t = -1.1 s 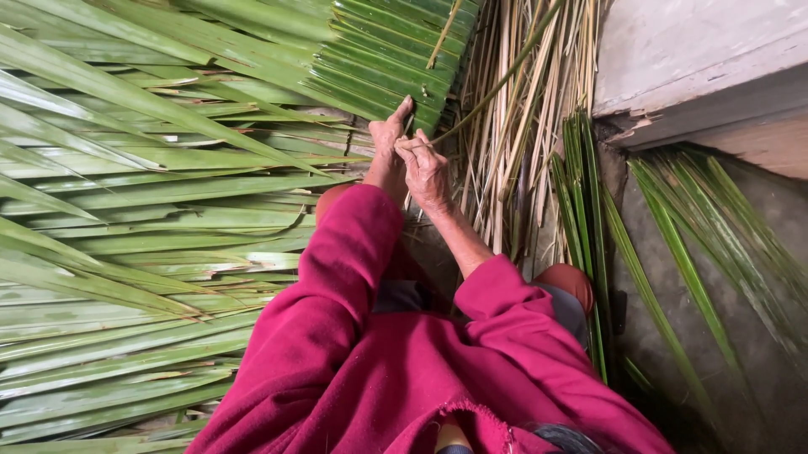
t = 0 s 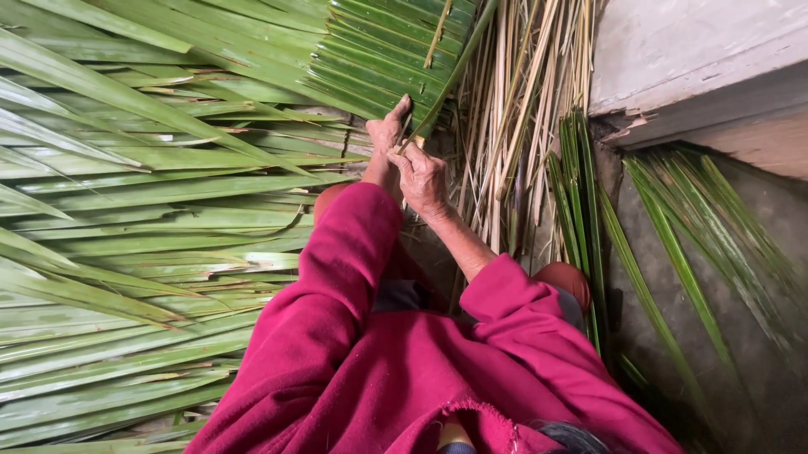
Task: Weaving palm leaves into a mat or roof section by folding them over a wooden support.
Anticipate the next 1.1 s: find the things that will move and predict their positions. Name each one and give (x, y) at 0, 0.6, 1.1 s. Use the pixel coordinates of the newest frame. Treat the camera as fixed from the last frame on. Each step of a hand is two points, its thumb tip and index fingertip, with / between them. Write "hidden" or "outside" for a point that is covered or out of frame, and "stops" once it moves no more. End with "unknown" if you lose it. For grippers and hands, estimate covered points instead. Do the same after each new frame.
thin green stitching strip: (457, 68) (436, 66) (399, 124)
left hand: (410, 97)/(403, 114) (397, 94)/(395, 113) (387, 107)/(399, 123)
right hand: (388, 154)/(393, 156) (398, 104)/(398, 115) (549, 164)/(559, 160)

